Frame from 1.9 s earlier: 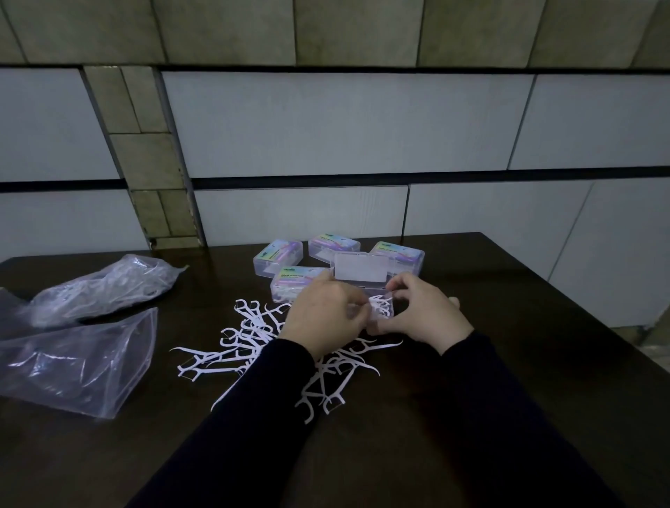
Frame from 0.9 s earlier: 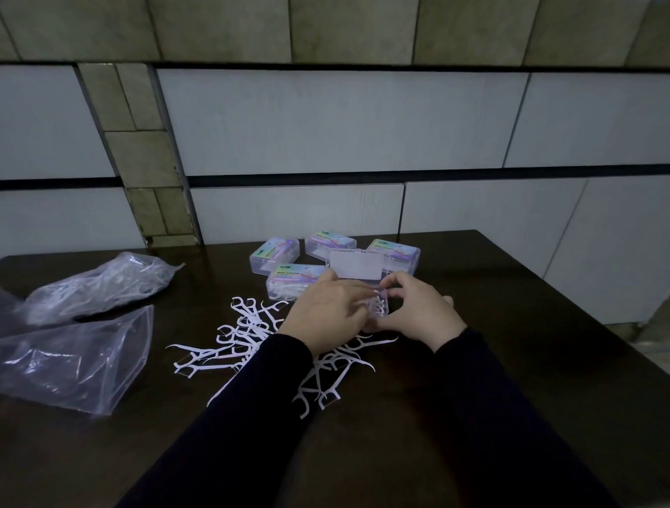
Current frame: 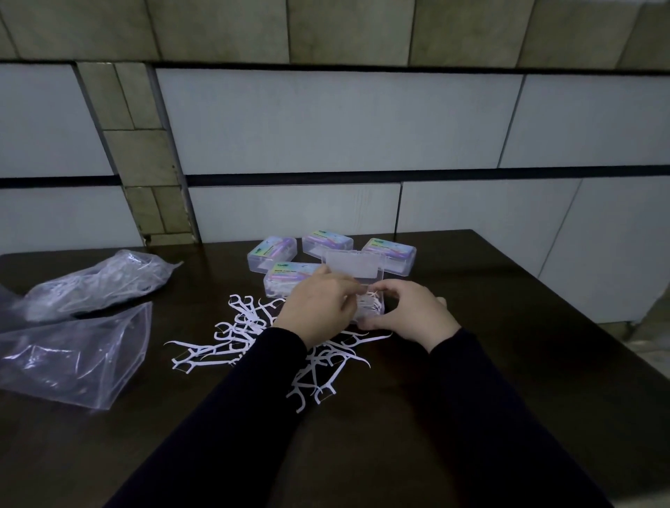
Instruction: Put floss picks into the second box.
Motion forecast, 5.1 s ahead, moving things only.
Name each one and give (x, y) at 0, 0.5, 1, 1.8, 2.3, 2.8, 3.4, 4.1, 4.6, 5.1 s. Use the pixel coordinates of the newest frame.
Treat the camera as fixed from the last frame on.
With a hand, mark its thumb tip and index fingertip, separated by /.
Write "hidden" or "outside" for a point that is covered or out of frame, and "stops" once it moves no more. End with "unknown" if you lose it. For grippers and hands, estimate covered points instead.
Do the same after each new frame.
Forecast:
bunch of white floss picks: hidden hidden (318, 339) (326, 341) (332, 341) (335, 334) (334, 303) (352, 261) (358, 273) (355, 274)
left hand: (355, 290)/(370, 283) (345, 283)/(351, 281) (321, 346)/(319, 314) (332, 362)/(322, 320) (317, 338)/(325, 326) (319, 327)/(323, 309) (314, 299)/(312, 300) (347, 258)/(345, 262) (353, 269)/(354, 276) (351, 273)/(348, 270)
right hand: (355, 318)/(367, 284) (354, 316)/(373, 277) (321, 334)/(330, 303) (340, 349)/(342, 315) (348, 340)/(347, 327) (358, 327)/(357, 330) (357, 300)/(351, 299) (351, 272)/(350, 270) (355, 280)/(363, 277) (360, 272)/(368, 282)

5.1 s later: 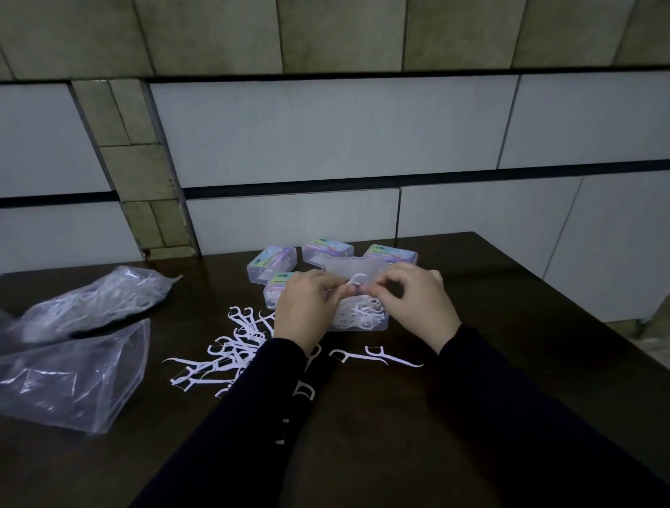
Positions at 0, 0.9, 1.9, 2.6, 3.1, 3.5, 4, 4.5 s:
bunch of white floss picks: (356, 283) (363, 304) (365, 306) (370, 308) (372, 304) (362, 306) (368, 304) (361, 306)
left hand: (352, 282)/(349, 278) (350, 308)/(354, 301) (343, 294)/(364, 287) (361, 302)/(382, 300) (370, 302)/(374, 294) (360, 305)/(361, 294) (368, 297)/(370, 290) (346, 297)/(353, 296)
right hand: (361, 280)/(370, 290) (365, 328)/(383, 289) (364, 332)/(382, 276) (364, 331)/(381, 278) (365, 331)/(381, 274) (364, 330)/(374, 274) stops

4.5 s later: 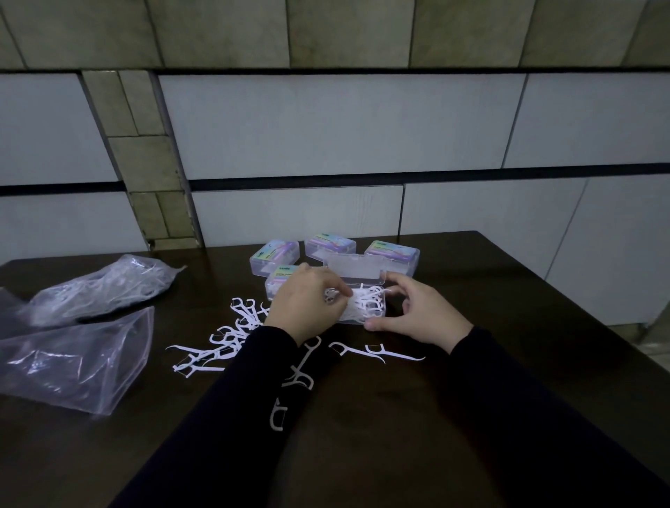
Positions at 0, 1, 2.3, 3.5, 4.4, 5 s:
bunch of white floss picks: hidden hidden (284, 347) (276, 346) (277, 347) (274, 330)
left hand: (347, 290)/(353, 289) (343, 291)/(347, 286) (256, 307)/(255, 318) (253, 342)/(262, 326) (255, 331)/(260, 322) (253, 314)/(260, 309)
right hand: (364, 323)/(376, 268) (362, 322)/(376, 268) (304, 336)/(308, 330) (294, 344)/(301, 323) (310, 353)/(316, 336) (313, 336)/(309, 332)

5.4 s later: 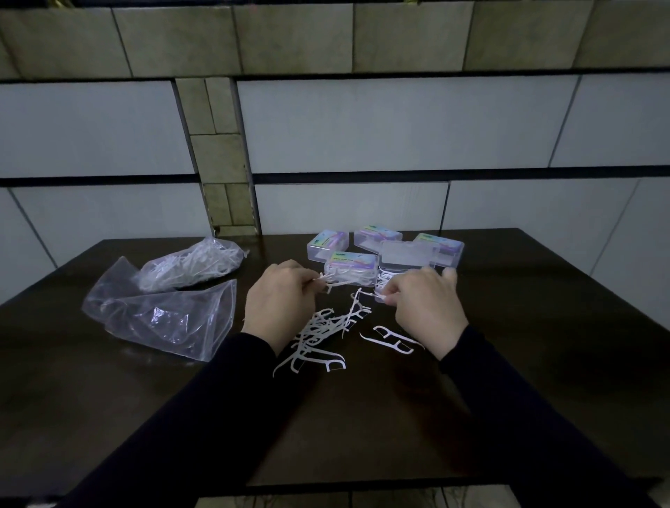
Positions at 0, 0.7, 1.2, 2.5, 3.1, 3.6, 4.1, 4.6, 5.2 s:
bunch of white floss picks: (345, 282) (396, 245) (404, 262) (407, 280) stops
left hand: (319, 274)/(321, 274) (378, 241)/(376, 238) (392, 258)/(390, 258) (380, 274)/(386, 275) (396, 273)/(396, 268) (393, 284)/(388, 282) (391, 276)/(392, 277) (398, 279)/(397, 271) (387, 273)/(385, 274)
right hand: (389, 292)/(380, 287) (426, 254)/(413, 253) (403, 269)/(403, 263) (437, 268)/(427, 266) (405, 275)/(421, 270) (429, 272)/(425, 266) (422, 267)/(416, 266) (413, 276)/(420, 262) (428, 271)/(420, 271)

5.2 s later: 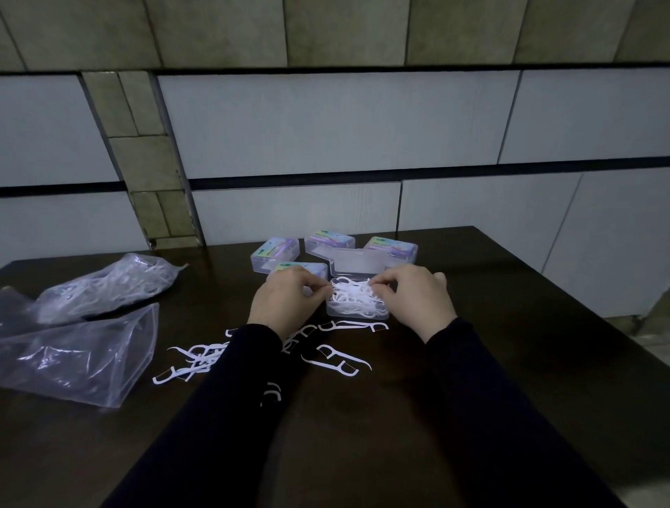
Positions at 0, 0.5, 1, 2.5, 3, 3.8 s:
small bunch of white floss picks: (341, 351) (341, 351) (345, 331) (352, 263) (367, 273) (357, 287)
left hand: (332, 284)/(331, 286) (321, 330)/(319, 309) (300, 332)/(303, 322) (339, 260)/(345, 255) (357, 270)/(365, 264) (328, 278)/(332, 281)
right hand: (375, 279)/(368, 280) (329, 354)/(357, 315) (344, 338)/(355, 318) (366, 269)/(361, 269) (368, 269)/(368, 270) (375, 278)/(383, 274)

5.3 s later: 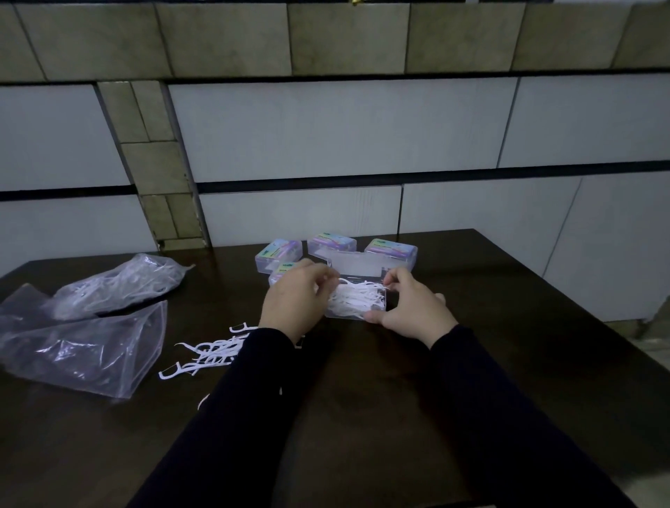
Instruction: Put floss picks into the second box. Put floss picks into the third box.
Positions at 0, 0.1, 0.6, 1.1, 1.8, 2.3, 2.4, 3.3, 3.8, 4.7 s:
clear plastic floss box: (355, 297) (354, 298) (355, 297) (356, 295) (358, 294) (356, 295) (356, 294) (366, 293) stops
clear plastic floss box: (392, 253) (392, 253) (392, 253) (392, 253) (392, 253) (392, 253) (392, 253) (392, 253) (394, 255) (379, 243)
left hand: (337, 277)/(340, 271) (319, 271)/(322, 263) (338, 286)/(328, 281) (355, 297)/(329, 266) (354, 290)/(334, 271) (350, 300)/(354, 268) (349, 299)/(354, 278) (364, 281)/(364, 269) (373, 252)/(372, 243) (363, 245)/(364, 234)
right hand: (363, 310)/(382, 280) (362, 311)/(381, 280) (362, 310)/(384, 280) (363, 305)/(383, 280) (367, 304)/(384, 276) (363, 306)/(382, 276) (364, 309)/(386, 267) (398, 302)/(405, 258) (402, 269)/(417, 242) (390, 257)/(405, 225)

